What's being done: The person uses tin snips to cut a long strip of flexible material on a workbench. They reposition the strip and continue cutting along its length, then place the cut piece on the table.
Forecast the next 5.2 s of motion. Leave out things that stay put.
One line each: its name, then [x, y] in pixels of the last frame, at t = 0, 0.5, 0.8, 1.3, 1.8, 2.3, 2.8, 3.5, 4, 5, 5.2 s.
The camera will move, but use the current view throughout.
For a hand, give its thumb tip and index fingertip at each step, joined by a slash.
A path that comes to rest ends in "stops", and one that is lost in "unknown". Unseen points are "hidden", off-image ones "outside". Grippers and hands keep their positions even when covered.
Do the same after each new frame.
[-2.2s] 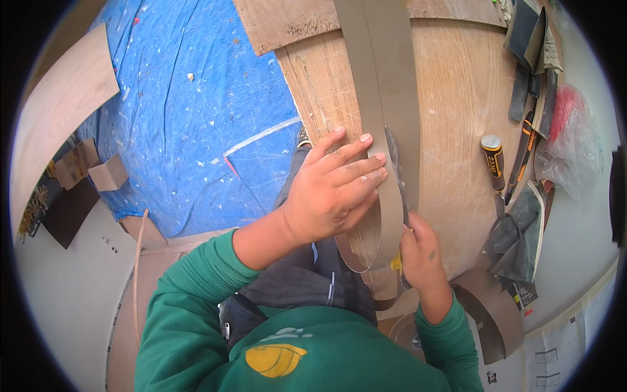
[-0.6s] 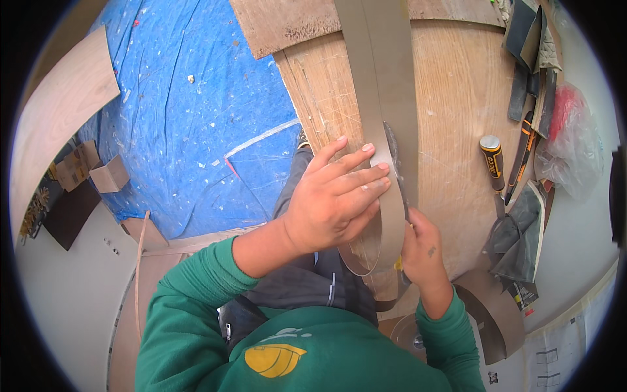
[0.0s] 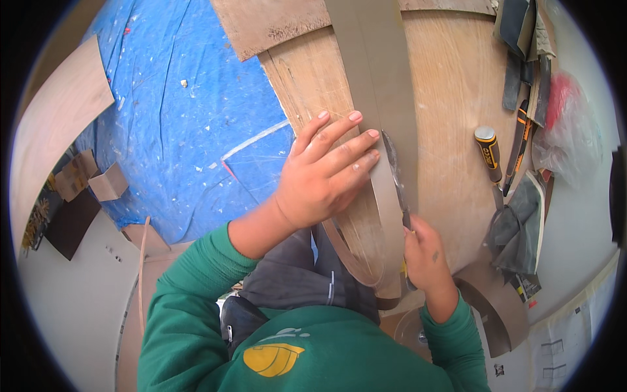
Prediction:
left hand: [357, 174]/[371, 154] [364, 178]/[372, 162] [366, 176]/[373, 163] [367, 176]/[374, 162] [364, 179]/[372, 166] [365, 181]/[374, 167] [367, 184]/[375, 171] [368, 187]/[378, 174] [370, 192]/[380, 179] [369, 198]/[381, 186] [371, 203]/[384, 191]
right hand: [397, 228]/[397, 229] [392, 231]/[389, 235] [393, 231]/[389, 238] [394, 229]/[390, 239] [395, 231]/[391, 242] [394, 230]/[389, 242] [395, 234]/[393, 247] [394, 230]/[392, 240] [395, 229]/[394, 237] stops

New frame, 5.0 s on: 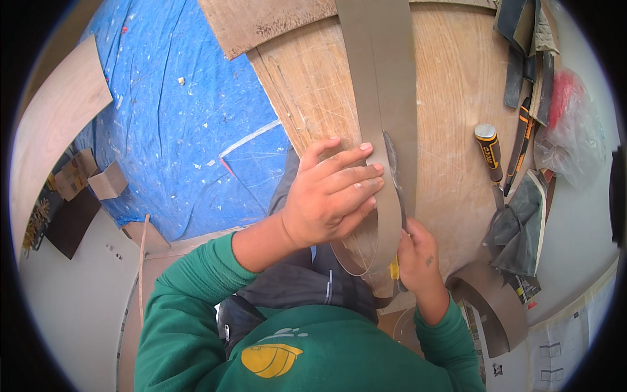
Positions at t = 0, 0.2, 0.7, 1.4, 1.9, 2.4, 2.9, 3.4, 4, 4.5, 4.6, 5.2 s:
left hand: [364, 197]/[376, 185] [366, 203]/[379, 191] [365, 205]/[379, 193] [362, 192]/[379, 174] [360, 179]/[372, 162] stops

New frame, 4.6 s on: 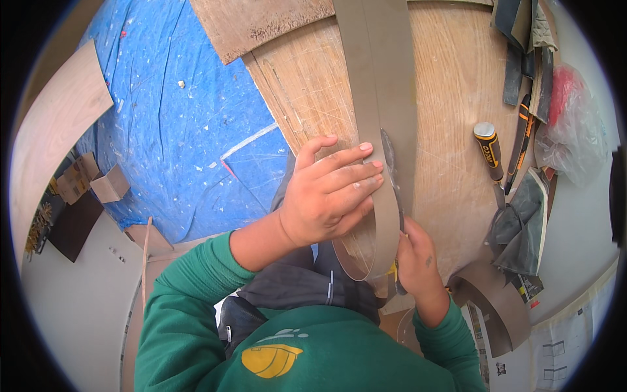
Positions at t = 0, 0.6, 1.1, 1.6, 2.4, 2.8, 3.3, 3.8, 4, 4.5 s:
tin snips with yellow handles: [401, 204] [400, 202] [398, 201] [399, 201] [398, 199] [399, 197] stops
left hand: [360, 196]/[376, 182] [358, 200]/[376, 187] [359, 200]/[375, 185] [361, 202]/[375, 186] [360, 205]/[378, 192] [361, 210]/[379, 194] [353, 169]/[372, 149] [348, 162]/[372, 146] [353, 163]/[371, 148] [357, 172]/[371, 157]
right hand: [390, 230]/[388, 234] [390, 228]/[387, 231] [389, 228]/[385, 230] [389, 225]/[385, 232] [386, 222]/[383, 226] [388, 219]/[383, 223] stops

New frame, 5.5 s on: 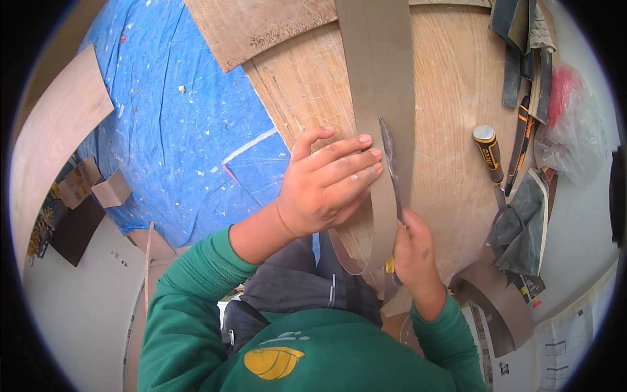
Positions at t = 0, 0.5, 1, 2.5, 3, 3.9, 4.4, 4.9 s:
tin snips with yellow handles: [398, 193] [399, 190] [400, 190] [400, 187] [402, 185] [402, 182] [397, 181] [395, 180]
long gray-brown flexible strip: [384, 107] [386, 106] [387, 106] [387, 103] [387, 101] [389, 98] [389, 95] [385, 93]
left hand: [357, 185]/[376, 170] [362, 193]/[379, 177] [361, 198]/[382, 184] [360, 205]/[383, 190] [366, 212]/[384, 194] [365, 220]/[385, 203] [360, 224]/[386, 210] [362, 225]/[385, 209]
right hand: [388, 220]/[383, 223] [389, 216]/[384, 216] [390, 215]/[386, 219] [388, 211]/[384, 215] [390, 210]/[386, 215] [391, 207]/[387, 211] [385, 208]/[384, 207] [383, 209]/[383, 208]

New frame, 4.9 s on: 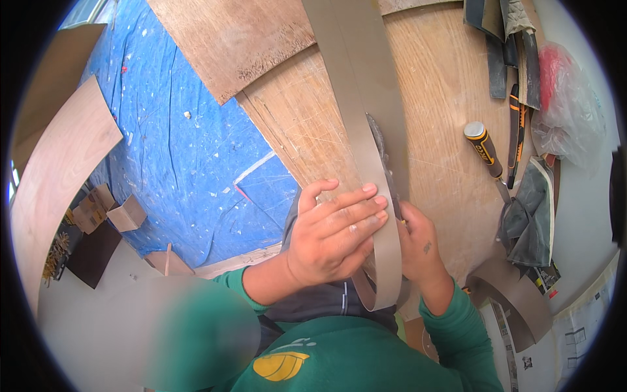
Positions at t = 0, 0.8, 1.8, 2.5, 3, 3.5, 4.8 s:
tin snips with yellow handles: [393, 187] [401, 203] [401, 196] [399, 193] [399, 190] [400, 189] [400, 184]
left hand: [362, 233]/[381, 216] [351, 174]/[365, 160] [354, 173]/[367, 159] [356, 178]/[365, 162] [357, 181]/[364, 167] [359, 186]/[366, 171] [363, 196]/[372, 180]
right hand: [383, 216]/[385, 215] [392, 230]/[391, 227] [394, 225]/[393, 231] [392, 221]/[392, 228] [393, 218]/[390, 225] [392, 217]/[391, 224] [391, 213]/[389, 217]

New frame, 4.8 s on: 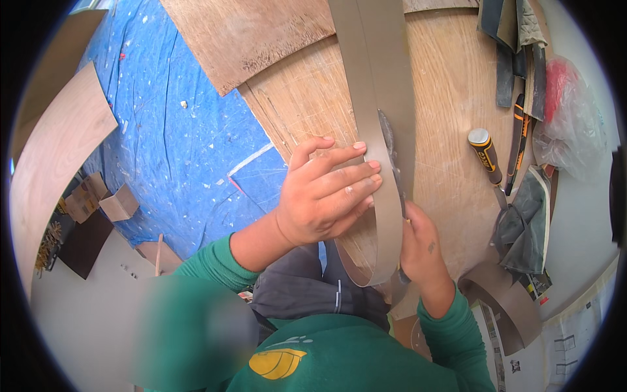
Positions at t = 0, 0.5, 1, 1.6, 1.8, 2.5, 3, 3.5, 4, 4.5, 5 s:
tin snips with yellow handles: [401, 186] [401, 186] [403, 187] [403, 202] [403, 202] [403, 203] [403, 200] [403, 198] [402, 194] [402, 191] [402, 189]
left hand: [364, 196]/[374, 181] [362, 195]/[373, 181] [366, 204]/[378, 189] [356, 170]/[371, 156] [356, 170]/[371, 157] [357, 171]/[371, 160] [359, 171]/[371, 159] [359, 176]/[370, 163] [360, 179]/[367, 167] unknown
right hand: [390, 215]/[387, 218] [391, 212]/[388, 219] [391, 215]/[390, 214] [393, 231]/[394, 225] [393, 231]/[394, 228] [393, 229]/[393, 232] [394, 228]/[394, 236] [394, 224]/[392, 232] [395, 221]/[390, 228] [394, 219]/[392, 225] [392, 218]/[390, 220]

